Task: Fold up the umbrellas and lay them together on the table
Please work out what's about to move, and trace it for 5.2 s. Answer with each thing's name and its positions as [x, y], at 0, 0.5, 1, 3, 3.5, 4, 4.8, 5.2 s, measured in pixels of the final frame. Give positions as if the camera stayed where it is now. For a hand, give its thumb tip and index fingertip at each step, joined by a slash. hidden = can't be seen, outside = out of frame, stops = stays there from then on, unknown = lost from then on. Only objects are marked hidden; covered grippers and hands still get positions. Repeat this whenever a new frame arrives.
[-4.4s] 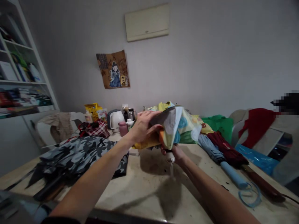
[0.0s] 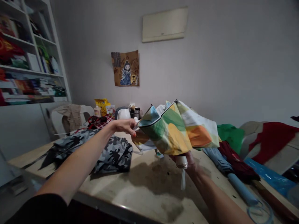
yellow, green and blue patterned folding umbrella: [175, 129] [180, 130] [175, 133] [167, 131] [161, 134] [148, 131] [157, 133] [158, 135]
left hand: [138, 138]/[137, 134] [153, 149]/[152, 141] [149, 136]/[150, 141] [185, 165]/[183, 155] [177, 146]/[173, 140] unknown

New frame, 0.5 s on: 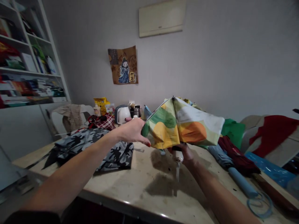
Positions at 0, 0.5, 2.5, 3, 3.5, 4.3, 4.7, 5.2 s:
yellow, green and blue patterned folding umbrella: [180, 126] [175, 129] [167, 128] [160, 131] [147, 129] [157, 130] [157, 132] [162, 134]
left hand: [152, 146]/[151, 138] [148, 134]/[150, 138] [185, 160]/[184, 151] [177, 142]/[173, 136] unknown

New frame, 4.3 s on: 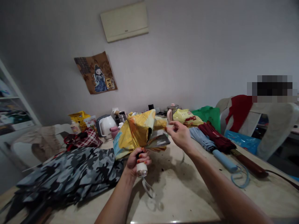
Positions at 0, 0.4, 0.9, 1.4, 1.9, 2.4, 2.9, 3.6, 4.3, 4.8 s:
yellow, green and blue patterned folding umbrella: [140, 135] [141, 136] [145, 137] [146, 139] [147, 139] [144, 137] [143, 137] [144, 137] [140, 137] [138, 137]
left hand: [144, 149]/[141, 153] [151, 152]/[148, 156] [150, 158]/[145, 163] [152, 160]/[150, 162] [153, 160]/[150, 162] [152, 157]/[148, 160] [151, 157]/[146, 160] [152, 157]/[147, 160] [151, 156]/[146, 159] [151, 154]/[148, 157]
right hand: [167, 128]/[168, 126] [157, 142]/[160, 131] [168, 143]/[170, 138] [168, 152]/[179, 146] [163, 146]/[164, 148] [162, 141]/[163, 143] [165, 143]/[170, 141] [166, 149]/[165, 143] [160, 130]/[160, 126] [159, 145]/[161, 132]

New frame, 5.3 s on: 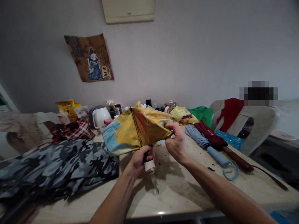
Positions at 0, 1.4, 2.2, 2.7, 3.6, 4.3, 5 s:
yellow, green and blue patterned folding umbrella: [139, 130] [131, 132] [140, 128] [148, 129] [145, 131] [143, 129] [148, 134]
left hand: [153, 148]/[149, 151] [147, 143]/[142, 147] [147, 148]/[143, 152] [146, 149]/[140, 153] [147, 144]/[146, 148] [154, 152]/[147, 157] [152, 157]/[144, 164]
right hand: [167, 137]/[164, 130] [170, 132]/[170, 130] [173, 125]/[171, 125] [181, 125]/[183, 131] [180, 128]/[188, 131] [176, 136]/[177, 135] [192, 142]/[203, 127]

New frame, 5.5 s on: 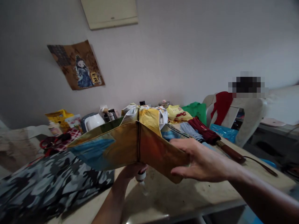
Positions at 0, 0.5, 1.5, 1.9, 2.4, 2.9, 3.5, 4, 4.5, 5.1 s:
yellow, green and blue patterned folding umbrella: [135, 142] [139, 147] [143, 136] [142, 136] [139, 132] [136, 133] [139, 134] [135, 132] [132, 133] [131, 134]
left hand: [147, 165]/[139, 170] [147, 169]/[138, 172] [140, 161]/[134, 166] [136, 158]/[131, 164] [128, 156]/[125, 163] [131, 159]/[128, 164] [135, 159]/[131, 165] [130, 154]/[127, 160] [133, 154]/[131, 160] [137, 150]/[134, 155]
right hand: [172, 168]/[176, 162] [186, 169]/[186, 180] [180, 137]/[176, 141] [179, 133]/[183, 139] [165, 140]/[165, 132] [159, 136]/[159, 135] [165, 139]/[165, 138] [169, 148]/[169, 147] [158, 142]/[158, 133] [164, 140]/[166, 148]

